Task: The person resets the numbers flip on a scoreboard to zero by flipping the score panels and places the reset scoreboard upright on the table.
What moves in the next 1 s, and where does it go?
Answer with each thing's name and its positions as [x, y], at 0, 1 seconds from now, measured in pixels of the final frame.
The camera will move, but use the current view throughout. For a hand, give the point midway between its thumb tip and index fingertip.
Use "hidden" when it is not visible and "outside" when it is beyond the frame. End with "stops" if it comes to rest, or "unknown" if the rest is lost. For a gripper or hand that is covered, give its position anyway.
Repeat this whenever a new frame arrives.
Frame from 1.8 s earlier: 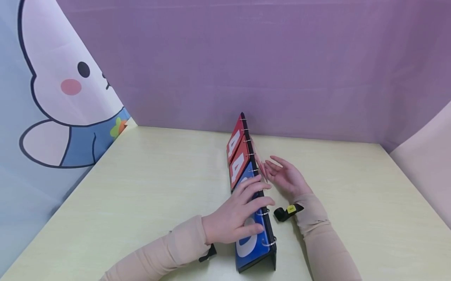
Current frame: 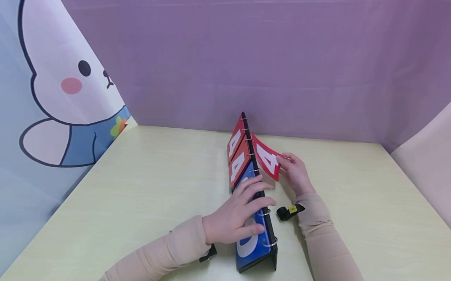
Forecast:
red 4/3 number card: [266, 158] [284, 134]
right hand: [277, 156] [315, 125]

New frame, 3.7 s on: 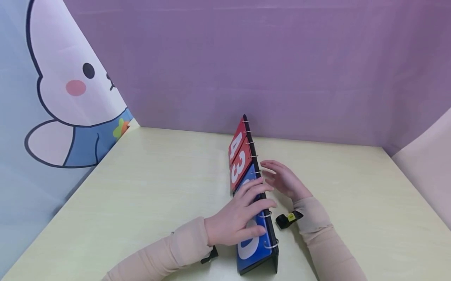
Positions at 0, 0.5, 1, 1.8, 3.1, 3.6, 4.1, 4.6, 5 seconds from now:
red 3/2 number card: hidden hidden hidden [269, 162] [284, 133] [266, 121] [221, 152] [240, 166] [240, 166]
right hand: [262, 163] [263, 165] [268, 164] [280, 159] [279, 138] [255, 148] [245, 156] [264, 155] [262, 162]

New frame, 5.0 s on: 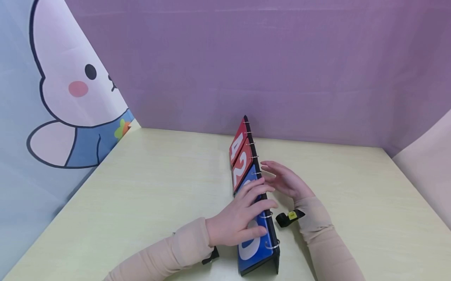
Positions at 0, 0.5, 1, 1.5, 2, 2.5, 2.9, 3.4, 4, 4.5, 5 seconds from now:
red 2/1 number card: hidden hidden [270, 164] [272, 159] [282, 153] [284, 134] [273, 122] [223, 138] [239, 167] stops
right hand: [263, 163] [269, 163] [278, 160] [283, 155] [300, 143] [285, 136] [258, 146] [248, 154] [248, 157] [265, 159] [266, 161]

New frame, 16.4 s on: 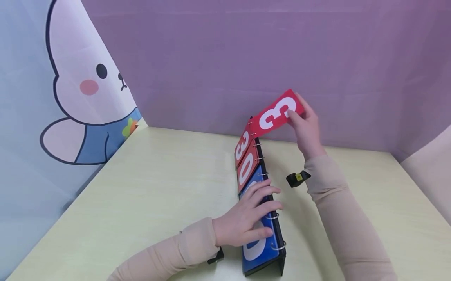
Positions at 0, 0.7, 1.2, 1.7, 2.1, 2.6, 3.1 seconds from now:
red 3/2 number card: [276, 113] [238, 112] [225, 127] [236, 147] [244, 145] stops
right hand: [290, 101] [243, 127] [241, 138] [246, 146] [238, 132] [271, 144] [273, 152]

